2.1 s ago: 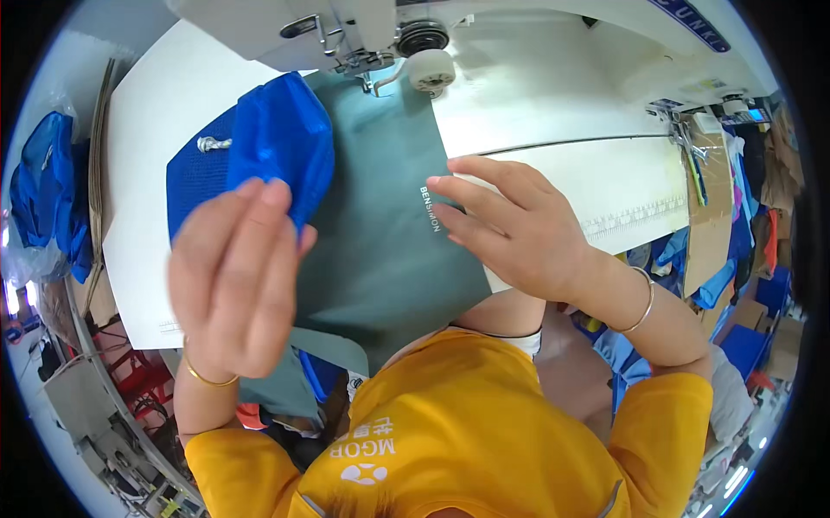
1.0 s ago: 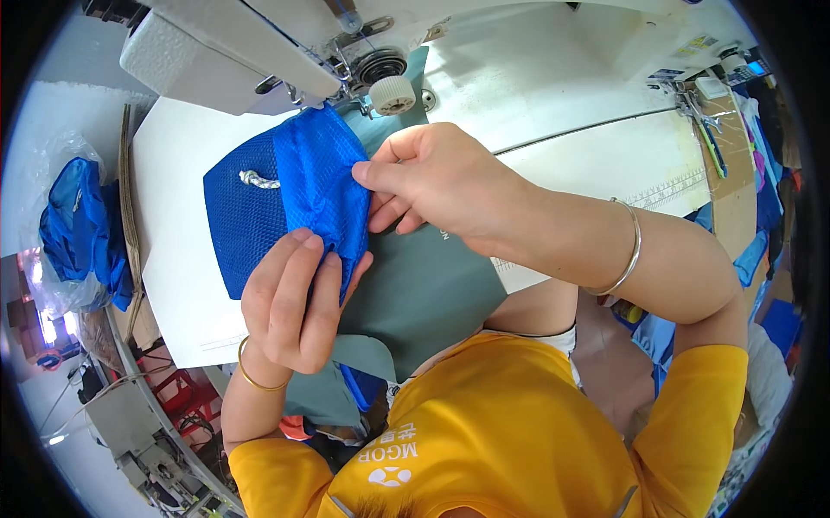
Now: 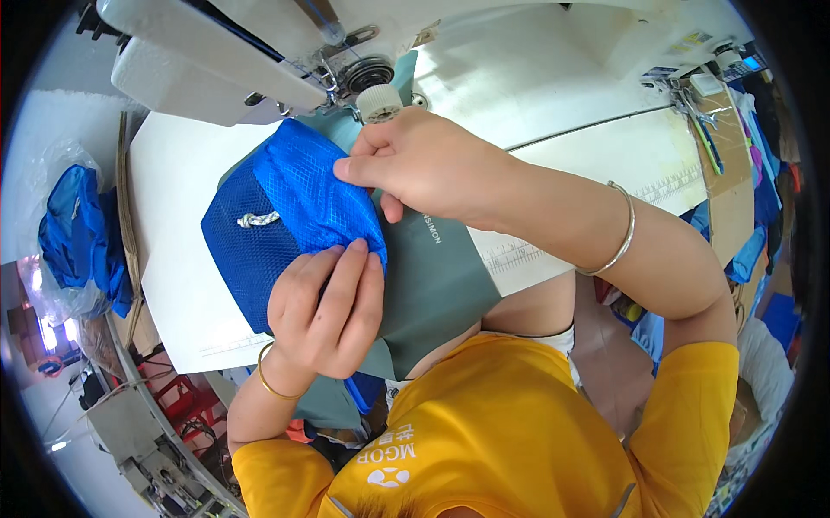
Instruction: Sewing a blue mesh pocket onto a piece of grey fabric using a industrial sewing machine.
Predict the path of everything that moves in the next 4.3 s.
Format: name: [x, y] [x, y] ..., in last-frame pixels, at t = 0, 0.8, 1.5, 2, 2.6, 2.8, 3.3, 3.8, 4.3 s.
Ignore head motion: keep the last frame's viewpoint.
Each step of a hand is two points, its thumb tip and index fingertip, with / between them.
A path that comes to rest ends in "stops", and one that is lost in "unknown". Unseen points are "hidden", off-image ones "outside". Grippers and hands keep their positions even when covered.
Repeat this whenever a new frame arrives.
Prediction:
blue mesh pocket with drawstring: [288, 218] [293, 219] [245, 182] [270, 204] [271, 209] [270, 215] [273, 188] stops
grey fabric panel: [415, 265] [415, 265] [381, 239] [398, 254] [397, 255] [397, 256] [395, 255] [404, 253] [398, 245]
left hand: [367, 272]/[369, 255] [381, 281]/[377, 262] [332, 189]/[336, 173] [368, 224]/[373, 198] [372, 222]/[371, 192] [370, 223]/[370, 192] [373, 218]/[379, 186] [379, 217]/[381, 191] [373, 214]/[375, 195]
right hand: [338, 174]/[359, 192] [347, 183]/[365, 197] [415, 186]/[394, 147] [440, 238]/[422, 196] unknown

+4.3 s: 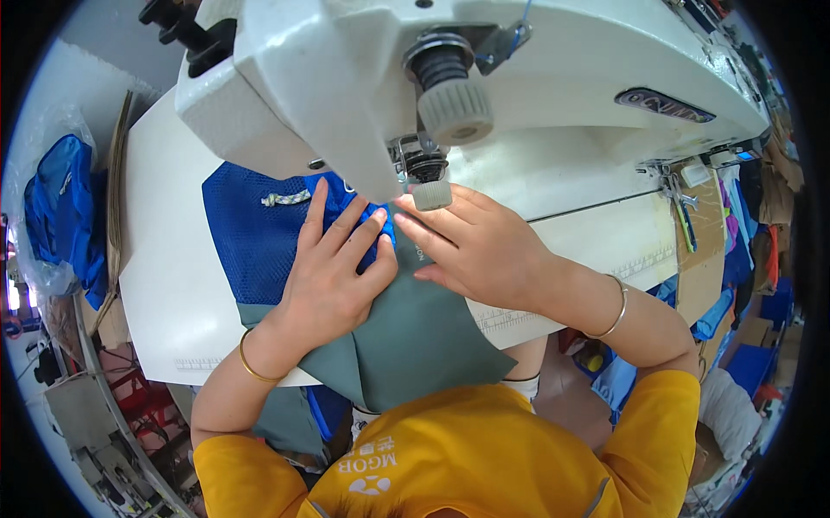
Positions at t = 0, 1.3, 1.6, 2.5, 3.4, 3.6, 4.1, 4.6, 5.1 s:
blue mesh pocket with drawstring: [279, 223] [263, 221] [269, 249] [266, 230] [281, 209] [280, 202] [284, 216] [277, 226] [274, 205]
left hand: [374, 264]/[380, 247] [361, 248]/[374, 215] [371, 246]/[382, 223] [377, 251]/[385, 227] [386, 254]/[389, 218] [385, 254]/[390, 219] [384, 249]/[387, 219] stops
right hand: [423, 276]/[409, 223] [424, 285]/[411, 246] [422, 286]/[410, 247] [425, 288]/[412, 248] [429, 288]/[415, 247] [430, 287]/[415, 246] [427, 290]/[406, 244] [424, 297]/[414, 257] [427, 286]/[411, 243]

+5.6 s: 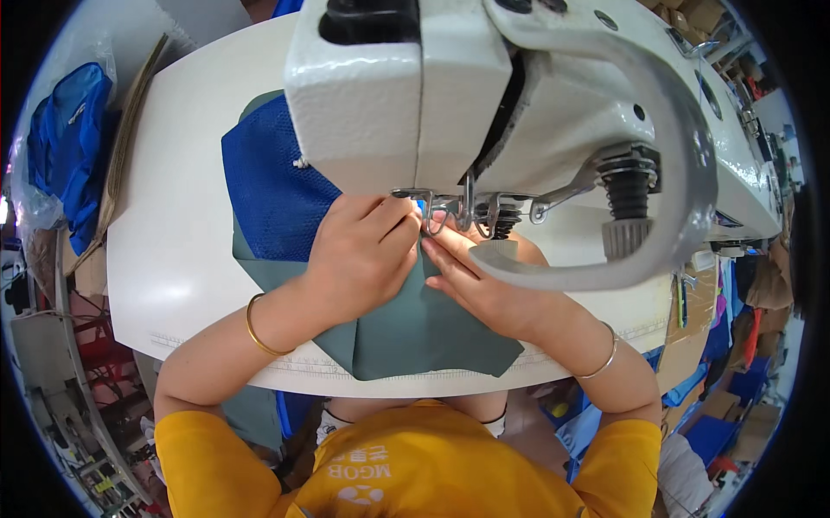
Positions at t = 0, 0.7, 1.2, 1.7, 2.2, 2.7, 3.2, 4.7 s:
blue mesh pocket with drawstring: [283, 188] [293, 171] [267, 151] [353, 297] [344, 289] stops
grey fabric panel: [402, 298] [395, 299] [366, 271] [461, 285] [455, 315] [442, 325] [447, 315] [440, 278]
left hand: [401, 248]/[417, 226] [403, 239]/[409, 220] [375, 216]/[377, 195] [375, 237]/[372, 201] [384, 194]/[384, 176] [393, 201]/[384, 178] [399, 197]/[393, 176] [405, 264]/[415, 224]
right hand: [438, 285]/[433, 246] [443, 278]/[437, 239] [417, 347]/[408, 300] [503, 283]/[509, 247] [431, 232]/[441, 236] [413, 239]/[425, 265] [416, 214]/[424, 236] unknown

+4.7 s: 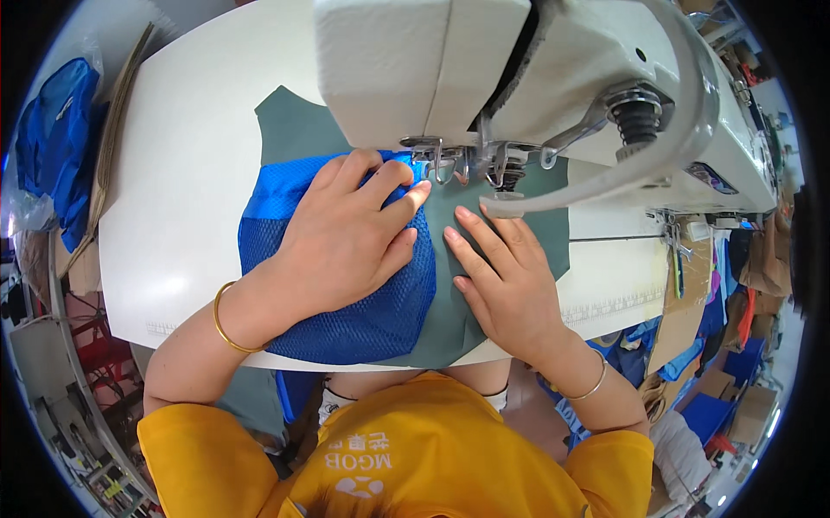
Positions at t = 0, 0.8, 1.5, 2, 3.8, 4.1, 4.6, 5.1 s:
blue mesh pocket with drawstring: [340, 259] [344, 251] [339, 221] [323, 223] [337, 236] [337, 241] stops
grey fabric panel: [441, 246] [462, 252] [451, 249] [438, 249] [460, 250] [457, 251] [458, 256] [461, 249]
left hand: [405, 233]/[414, 192] [397, 247]/[421, 207] [350, 281]/[374, 268] [320, 294]/[341, 274] [376, 347]/[389, 329] [376, 351]/[387, 334] [381, 354]/[391, 340] [388, 355]/[396, 338]

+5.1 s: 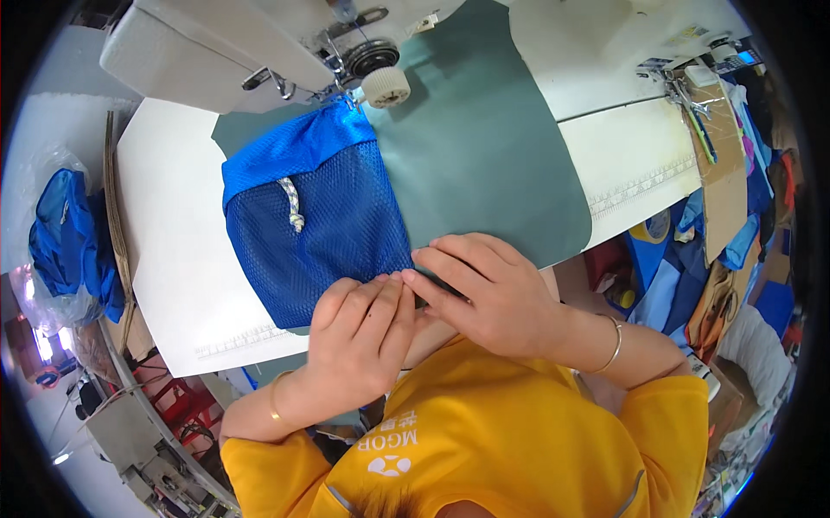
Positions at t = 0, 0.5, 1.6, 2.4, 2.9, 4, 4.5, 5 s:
left hand: [401, 307]/[400, 287] [378, 210]/[383, 161] [388, 205]/[383, 155] [297, 279]/[274, 247] [241, 267]/[234, 243] [386, 198]/[384, 156] [393, 195]/[382, 156] [386, 199]/[377, 154]
right hand: [443, 307]/[419, 273] [443, 309]/[418, 276] [441, 319]/[425, 274] [448, 303]/[424, 269] [434, 313]/[424, 273] [439, 321]/[433, 270] [441, 318]/[436, 271] [442, 312]/[436, 262]

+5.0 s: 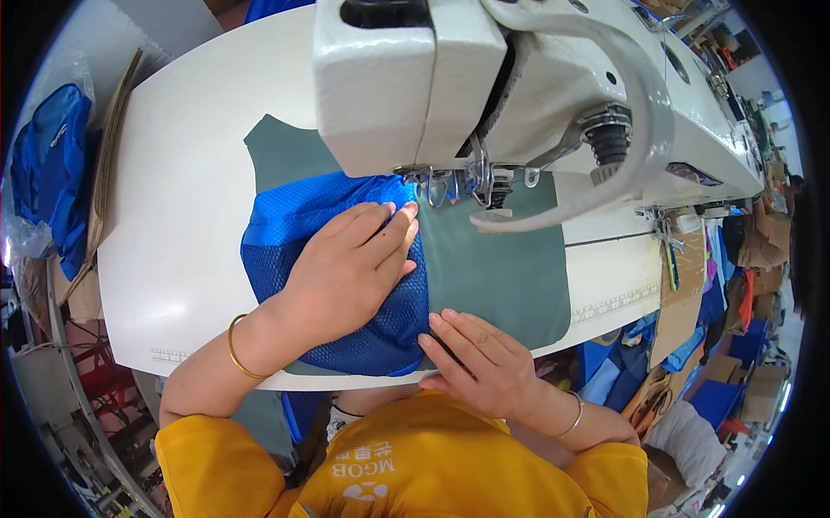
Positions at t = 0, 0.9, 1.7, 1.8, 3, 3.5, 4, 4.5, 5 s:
blue mesh pocket with drawstring: [337, 275] [338, 258] [333, 247] [328, 228] [338, 243] [331, 240] stops
grey fabric panel: [451, 259] [449, 245] [447, 241] [450, 238] [453, 246] [436, 242] [435, 242] [437, 236] [443, 240]
left hand: [402, 270]/[409, 229] [401, 246]/[407, 204] [392, 245]/[398, 212] [398, 298]/[413, 267] [386, 329]/[399, 313] [382, 332]/[394, 312] [384, 329]/[398, 312] [382, 322]/[402, 307] [392, 329]/[404, 311]
right hand: [424, 379]/[430, 336] [424, 361]/[428, 316] [423, 348]/[429, 301] [424, 345]/[428, 300] [432, 355]/[438, 319] [434, 357]/[440, 321] [437, 355]/[447, 321] [448, 346]/[447, 315] [446, 351]/[448, 317]

